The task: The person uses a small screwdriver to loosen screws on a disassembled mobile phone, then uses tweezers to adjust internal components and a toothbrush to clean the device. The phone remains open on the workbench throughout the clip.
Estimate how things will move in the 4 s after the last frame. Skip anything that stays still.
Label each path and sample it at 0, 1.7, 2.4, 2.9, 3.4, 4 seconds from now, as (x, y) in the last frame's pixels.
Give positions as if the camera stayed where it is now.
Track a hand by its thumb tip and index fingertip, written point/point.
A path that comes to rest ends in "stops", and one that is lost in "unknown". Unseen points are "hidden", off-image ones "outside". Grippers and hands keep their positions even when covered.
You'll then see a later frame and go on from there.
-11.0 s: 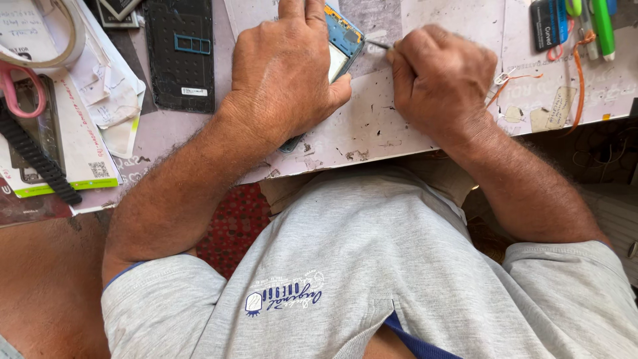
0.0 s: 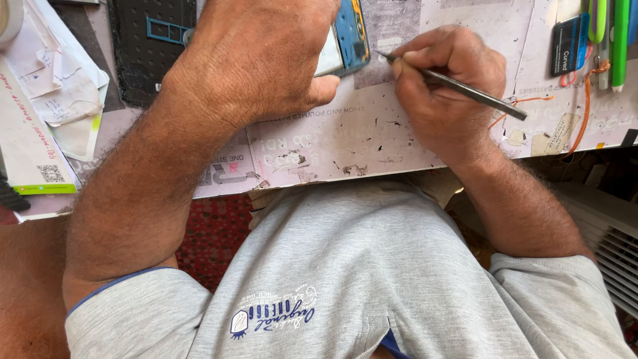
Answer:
opened blue mobile phone: hidden (311, 50) (320, 26) (296, 45) (306, 49) (305, 37)
metal tweezers: (454, 85) (481, 86) (401, 103) (425, 128) (457, 110) (475, 116)
right hand: (397, 58)/(418, 66) (437, 60)/(461, 47) (358, 94)/(375, 70) (386, 94)/(373, 77) (438, 108)/(434, 92) (481, 116)/(471, 106)

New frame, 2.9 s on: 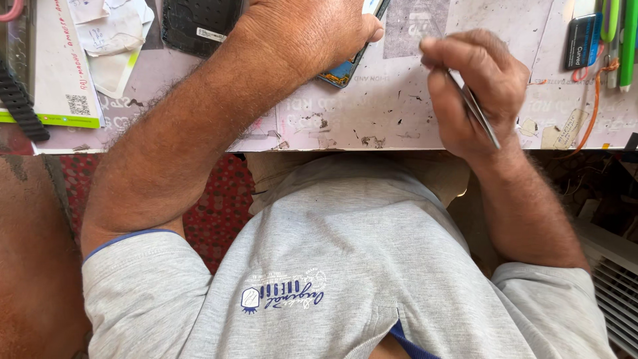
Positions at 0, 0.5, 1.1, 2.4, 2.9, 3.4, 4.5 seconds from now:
opened blue mobile phone: (349, 18) (373, 8) outside hidden hidden (374, 14) hidden
metal tweezers: (467, 98) (498, 82) (515, 86) (424, 93) (430, 101) (441, 91) (444, 81)
left hand: (380, 35)/(346, 7) (400, 23)/(385, 11) (449, 55)/(431, 60) unknown
right hand: (433, 64)/(423, 47) (480, 79)/(477, 65) (520, 88)/(513, 76) (397, 78)/(398, 74) (402, 80)/(413, 84) (401, 70)/(424, 75) (399, 65)/(423, 66)

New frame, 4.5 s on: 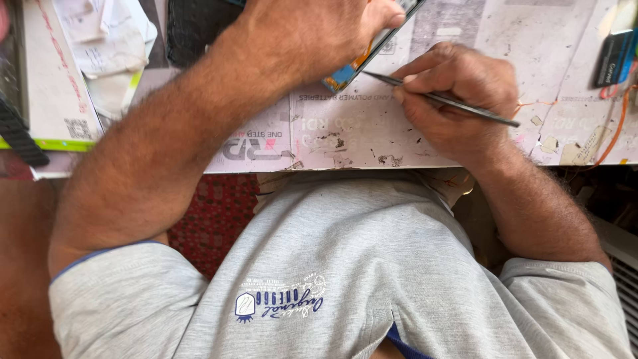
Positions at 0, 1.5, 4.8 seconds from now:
opened blue mobile phone: hidden (394, 34) (368, 47)
metal tweezers: (441, 98) (464, 138) (422, 126)
right hand: (394, 79)/(420, 82) (439, 93)/(451, 105) (373, 123)/(389, 126)

